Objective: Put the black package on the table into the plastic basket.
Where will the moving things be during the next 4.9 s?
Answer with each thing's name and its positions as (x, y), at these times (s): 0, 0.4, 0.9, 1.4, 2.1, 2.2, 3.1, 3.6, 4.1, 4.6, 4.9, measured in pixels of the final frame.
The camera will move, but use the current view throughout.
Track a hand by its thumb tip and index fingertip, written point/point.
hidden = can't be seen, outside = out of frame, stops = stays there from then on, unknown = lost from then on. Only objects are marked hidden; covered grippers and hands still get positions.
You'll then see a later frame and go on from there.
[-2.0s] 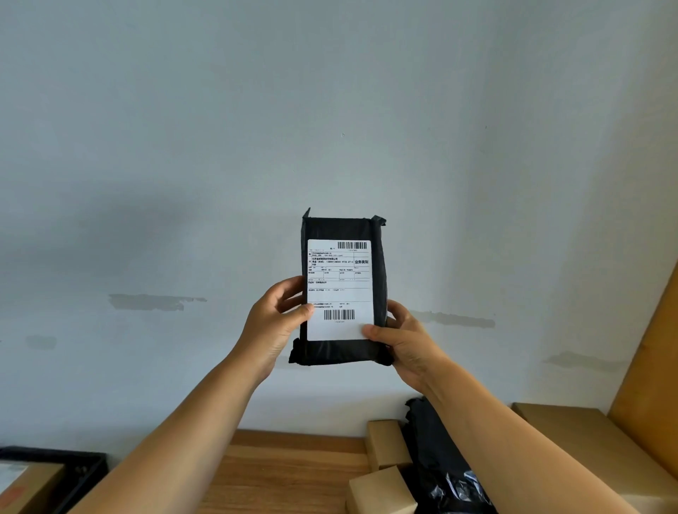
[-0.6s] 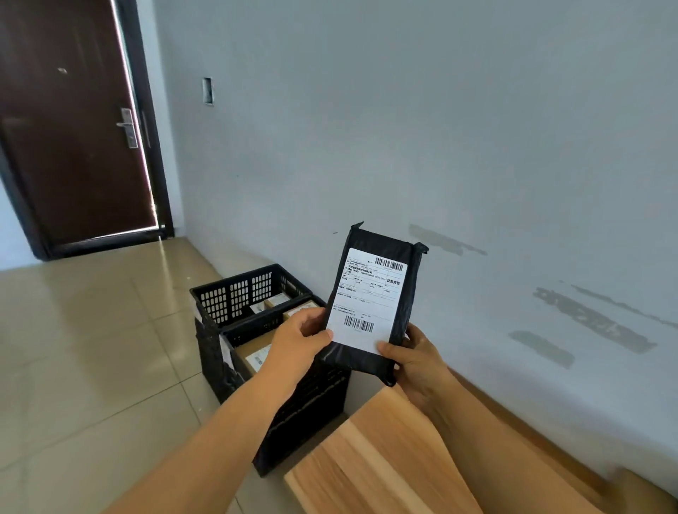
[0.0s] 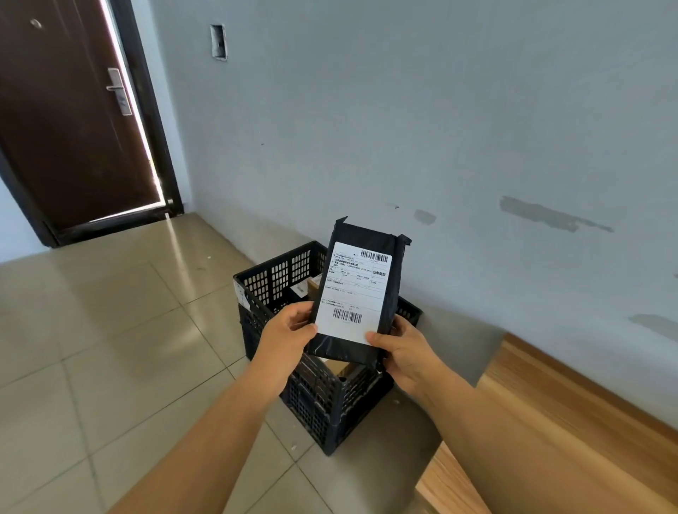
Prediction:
flat black package with white label: (356, 294) (308, 263) (265, 231) (261, 219) (285, 253) (284, 258) (297, 274) (302, 280) stops
left hand: (315, 328)/(322, 306) (272, 282)/(277, 263) (233, 235)/(237, 221) (230, 220)/(235, 206) (261, 240)/(269, 237) (262, 244)/(270, 242) (280, 268)/(291, 257) (282, 274)/(296, 267) (288, 282)/(304, 272) (287, 284)/(305, 272) (289, 278)/(307, 272)
right hand: (363, 342)/(370, 317) (306, 294)/(316, 279) (260, 247)/(270, 239) (249, 229)/(259, 226) (273, 253)/(281, 254) (273, 257)/(282, 259) (290, 276)/(296, 272) (293, 283)/(298, 281) (301, 283)/(306, 278) (315, 293)/(314, 270) (314, 287)/(315, 269)

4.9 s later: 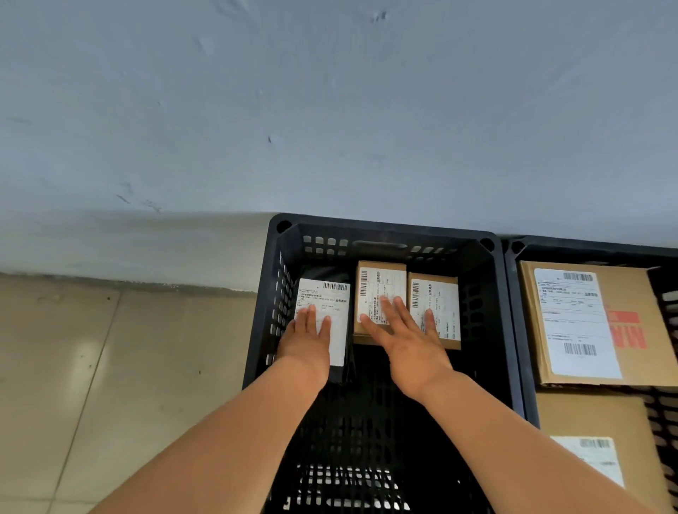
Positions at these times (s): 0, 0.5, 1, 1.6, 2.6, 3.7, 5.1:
left hand: (307, 366)/(328, 307) (309, 424)/(326, 357) outside unknown
right hand: (409, 357)/(366, 303) (456, 440)/(426, 363) unknown

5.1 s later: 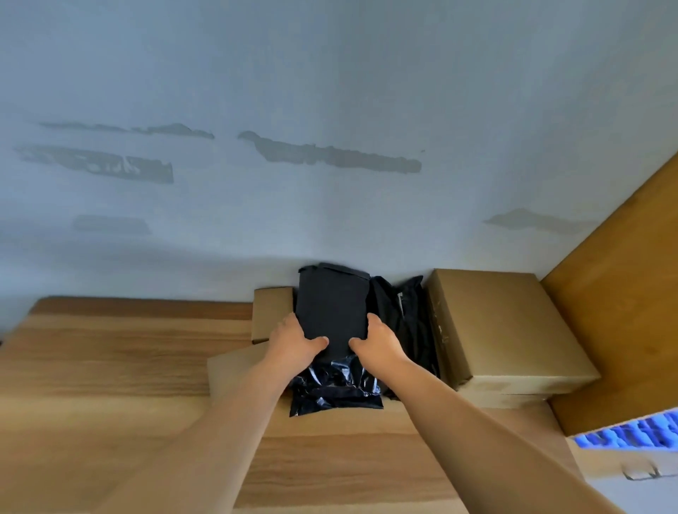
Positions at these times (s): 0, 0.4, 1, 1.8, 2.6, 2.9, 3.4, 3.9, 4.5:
crinkled glossy black package with white label: (333, 313) (336, 310) (333, 168) (332, 162) (331, 125) (341, 134) (359, 129) (324, 181) outside
left hand: (328, 336)/(309, 320) (324, 342)/(315, 322) (275, 227)/(282, 188) (128, 54)/(237, 107) (247, 201)/(234, 98) (240, 227)/(223, 87) (262, 158)/(250, 90) (215, 214)/(221, 180) outside
right hand: (354, 338)/(358, 325) (360, 340)/(351, 320) (391, 225)/(380, 184) (484, 99)/(385, 132) (408, 122)/(423, 120) (386, 168)/(393, 145) (401, 179)/(411, 145) (365, 232)/(369, 205) outside

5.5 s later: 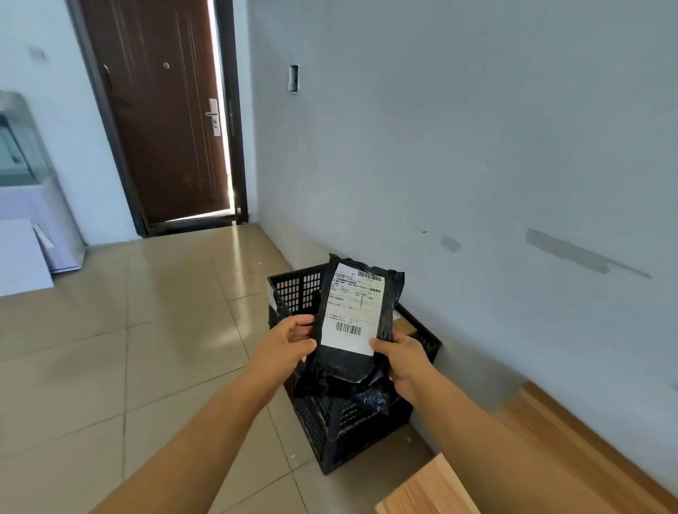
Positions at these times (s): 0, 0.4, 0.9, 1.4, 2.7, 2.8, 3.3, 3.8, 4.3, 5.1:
crinkled glossy black package with white label: (352, 329) (314, 281) (278, 251) (288, 256) (333, 274) (333, 275) (334, 280) stops
left hand: (311, 337)/(313, 314) (289, 290)/(292, 271) (256, 253)/(261, 242) (270, 254)/(276, 246) (320, 273)/(326, 269) (321, 276)/(326, 268) (321, 284)/(333, 274) (324, 291)/(336, 281) (323, 291)/(337, 285) (330, 259)/(340, 259)
right hand: (366, 341)/(365, 330) (326, 290)/(326, 284) (287, 262)/(287, 259) (294, 264)/(299, 264) (330, 281)/(335, 281) (330, 282)/(335, 281) (329, 288)/(336, 287) (336, 290)/(345, 281) (337, 295)/(346, 283) (336, 268)/(346, 266)

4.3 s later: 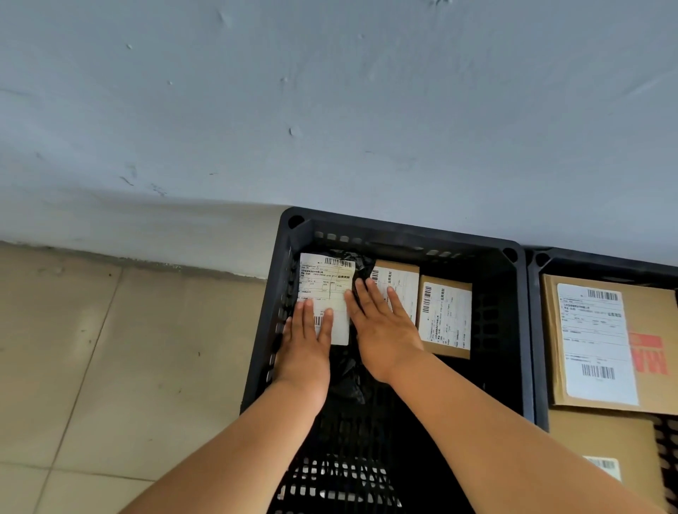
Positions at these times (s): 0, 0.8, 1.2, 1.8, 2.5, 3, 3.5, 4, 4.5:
left hand: (313, 353)/(325, 300) (476, 486)/(475, 388) unknown
right hand: (365, 334)/(352, 280) (572, 502)/(555, 405) unknown

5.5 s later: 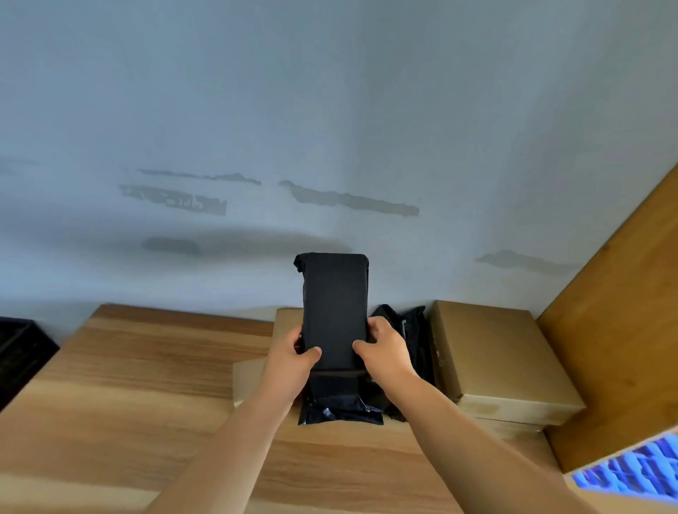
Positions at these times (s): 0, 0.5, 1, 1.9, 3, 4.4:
boxy black package with white label: (335, 313) (335, 196) (329, 174) (342, 205) (326, 196) outside
left hand: (317, 345)/(314, 322) (298, 253)/(301, 214) (275, 223)/(282, 168) (279, 169)/(285, 193) (275, 238)/(266, 197) unknown
right hand: (355, 338)/(357, 320) (364, 250)/(367, 218) (375, 194)/(374, 165) (414, 179)/(369, 190) (350, 266)/(359, 205) outside

